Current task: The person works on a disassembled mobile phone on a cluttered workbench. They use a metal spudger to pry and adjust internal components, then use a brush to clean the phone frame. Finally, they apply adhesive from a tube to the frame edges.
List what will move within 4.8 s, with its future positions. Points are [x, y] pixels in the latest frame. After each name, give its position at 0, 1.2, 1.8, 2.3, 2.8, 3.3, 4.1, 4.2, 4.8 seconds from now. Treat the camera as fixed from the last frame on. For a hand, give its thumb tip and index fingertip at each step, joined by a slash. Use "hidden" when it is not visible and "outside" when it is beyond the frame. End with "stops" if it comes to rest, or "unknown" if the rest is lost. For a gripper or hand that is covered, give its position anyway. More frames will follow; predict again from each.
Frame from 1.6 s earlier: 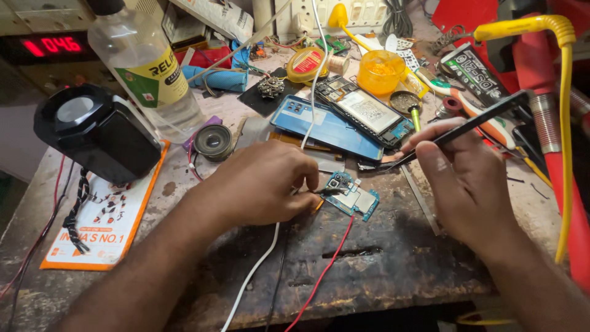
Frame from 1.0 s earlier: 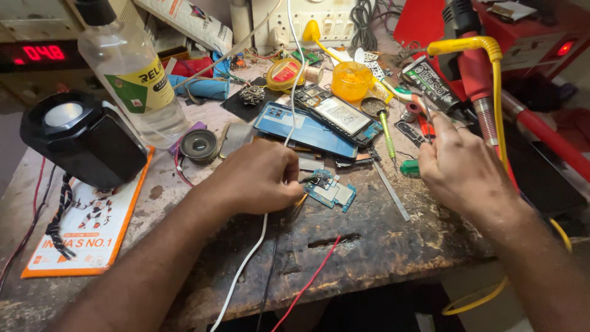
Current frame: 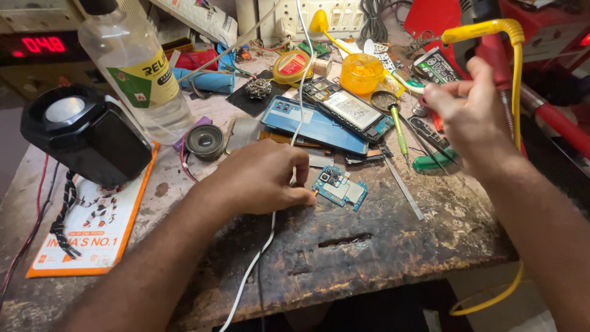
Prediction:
blue phone circuit board: [340, 189] [338, 188] [353, 185] [352, 176] [339, 179] [345, 187] [360, 177] stops
black metal tweezers: [424, 143] [424, 143] [424, 143] [424, 143] [424, 143] [420, 137] [463, 151] [465, 153] [461, 161]
left hand: [311, 201]/[298, 183] [323, 195]/[321, 169] [339, 175]/[342, 171] [341, 179]/[331, 160] [339, 211]/[340, 166] [348, 222]/[342, 180] [355, 221]/[369, 170] [356, 221]/[369, 171] [351, 222]/[370, 170]
right hand: [429, 88]/[469, 60] [355, 215]/[363, 185] [389, 181]/[379, 169] [372, 210]/[367, 166] [424, 150]/[428, 133] [421, 153]/[429, 136] [453, 166]/[452, 154] [436, 171]/[450, 157] [440, 185]/[451, 166]

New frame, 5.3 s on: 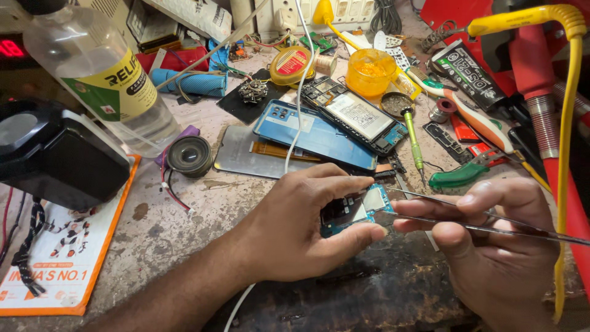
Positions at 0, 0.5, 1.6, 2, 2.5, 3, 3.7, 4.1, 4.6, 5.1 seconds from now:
blue phone circuit board: [358, 210] [356, 198] [376, 185] [377, 184] [368, 178] [382, 195] [383, 185] [378, 205] stops
black metal tweezers: [489, 222] [506, 215] [472, 223] [481, 226] [449, 237] [464, 236] [468, 241] [473, 225] [477, 226] [468, 228]
left hand: [375, 239]/[369, 183] [365, 231]/[373, 162] [377, 223]/[352, 128] [371, 223]/[351, 120] [363, 197]/[357, 164] [349, 217]/[368, 137] [353, 176]/[368, 166] [352, 183]/[372, 185] [353, 183]/[374, 176] [355, 190]/[360, 147]
right hand: [450, 229]/[475, 202] [444, 197]/[440, 176] [424, 199]/[398, 212] [423, 199]/[402, 216] [394, 220]/[387, 204] [409, 206]/[425, 196] [408, 200]/[418, 181] [410, 200]/[406, 179] [414, 201]/[407, 183] [407, 204]/[403, 185]

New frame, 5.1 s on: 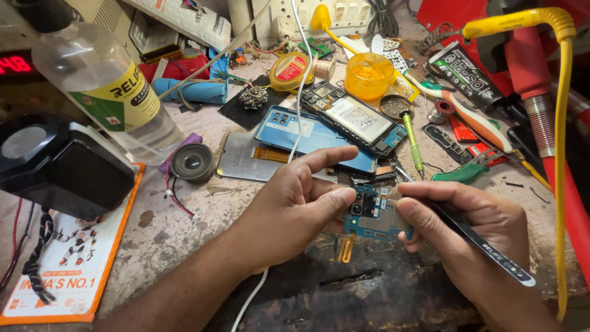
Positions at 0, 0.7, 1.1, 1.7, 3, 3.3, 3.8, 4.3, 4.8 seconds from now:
blue phone circuit board: [378, 213] [379, 212] [377, 213] [380, 190] [357, 200] [349, 186] [343, 191] [344, 191] [338, 197]
black metal tweezers: [466, 231] [465, 233] [460, 232] [477, 237] [425, 201] [417, 205] [466, 144] [448, 104] hidden
left hand: [355, 195]/[359, 152] [362, 221]/[365, 158] [349, 194]/[357, 153] [362, 206]/[352, 149] [344, 193]/[352, 171] [345, 221]/[337, 159] [337, 240]/[339, 169] [340, 246]/[342, 180] [339, 241]/[338, 184]
right hand: [406, 208]/[402, 188] [404, 207]/[406, 186] [402, 206]/[400, 188] [408, 210]/[412, 190] [397, 238]/[380, 172] [381, 226]/[374, 173] [428, 154]/[421, 126] [425, 131]/[446, 130] [378, 142]/[398, 118]

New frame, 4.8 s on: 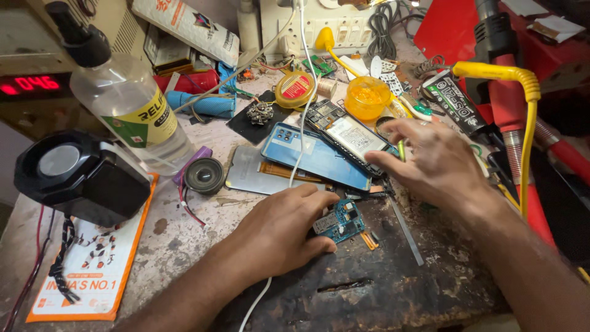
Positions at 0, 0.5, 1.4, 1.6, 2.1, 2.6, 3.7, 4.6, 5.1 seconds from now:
blue phone circuit board: [339, 221] [332, 224] [324, 240] [324, 240] [343, 238] [395, 188] stops
black metal tweezers: hidden hidden [420, 161] [420, 161] [420, 161] [420, 161] [420, 161] [432, 154] [355, 230]
black phone frame with battery: [350, 135] [343, 131] [329, 171] [312, 171] [303, 169] [339, 222] [354, 253] [354, 253] [346, 248]
white charging cable: [269, 281] [269, 281] [269, 281] [269, 281] [269, 281] [269, 281] [237, 268] [248, 300] [248, 300]
left hand: [335, 251]/[336, 199] [331, 253]/[328, 205] [319, 177]/[324, 164] [303, 168]/[307, 156] [294, 168]/[296, 152] [332, 211]/[338, 201] [303, 228]/[253, 214] [289, 308]/[280, 220] [304, 299]/[294, 214]
right hand: [373, 159]/[392, 136] [350, 156]/[365, 129] [384, 175]/[363, 166] [370, 224]/[370, 206] [351, 256]/[352, 237] [393, 223]/[399, 191] [437, 184]/[437, 173] [429, 161]/[432, 137] [356, 236]/[354, 221]

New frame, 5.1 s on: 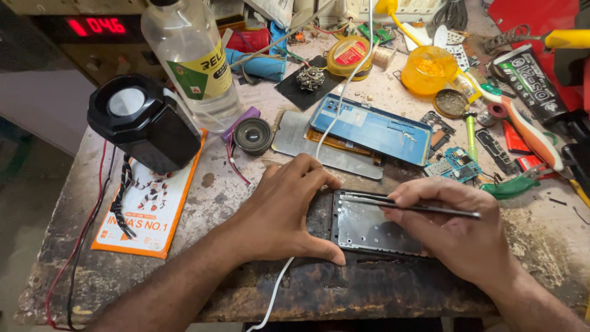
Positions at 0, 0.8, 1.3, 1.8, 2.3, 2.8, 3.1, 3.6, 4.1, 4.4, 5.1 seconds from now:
black metal tweezers: [410, 205] [431, 200] [372, 198] [358, 195] [348, 195] [348, 194] [346, 209] [346, 199] [347, 211] [349, 205] [348, 212]
left hand: [341, 268]/[337, 185] [337, 263]/[336, 182] [339, 264]/[335, 184] [339, 260]/[334, 181] [338, 255]/[335, 182] stops
right hand: [400, 215]/[399, 199] [440, 243]/[427, 169] [381, 203]/[380, 184] [371, 198]/[367, 190] [372, 204]/[360, 194] [372, 201]/[359, 192] [377, 216]/[358, 203] [372, 204]/[358, 196] [373, 218]/[358, 206] [373, 209]/[360, 199] [373, 217]/[359, 207]

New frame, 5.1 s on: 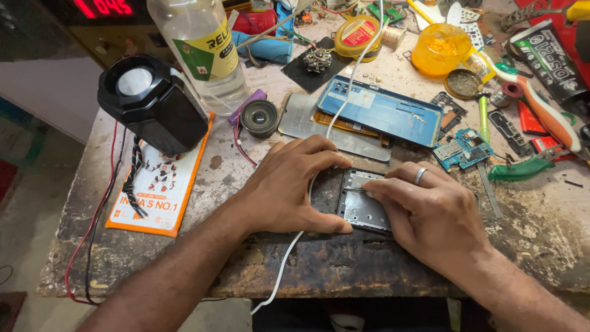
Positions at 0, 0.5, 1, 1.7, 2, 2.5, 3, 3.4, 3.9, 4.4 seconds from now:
black metal tweezers: [356, 188] [350, 206] [355, 195] [355, 196] [353, 202] [351, 199] [351, 214] [353, 199] [350, 209] [355, 199]
left hand: [345, 236]/[344, 166] [345, 234]/[347, 164] [345, 232]/[348, 162] [343, 232]/[349, 163] [344, 231]/[350, 163] [343, 231]/[350, 163] [343, 231]/[350, 162] [342, 238]/[350, 163] [341, 236]/[349, 163] [335, 227]/[351, 163]
right hand: [382, 198]/[367, 187] [382, 218]/[362, 203] [378, 201]/[368, 193] [379, 203]/[368, 194] [378, 214]/[364, 201] [374, 207]/[364, 197] [374, 217]/[363, 208] [376, 205]/[366, 198] [373, 211]/[362, 203] [375, 204]/[368, 196]

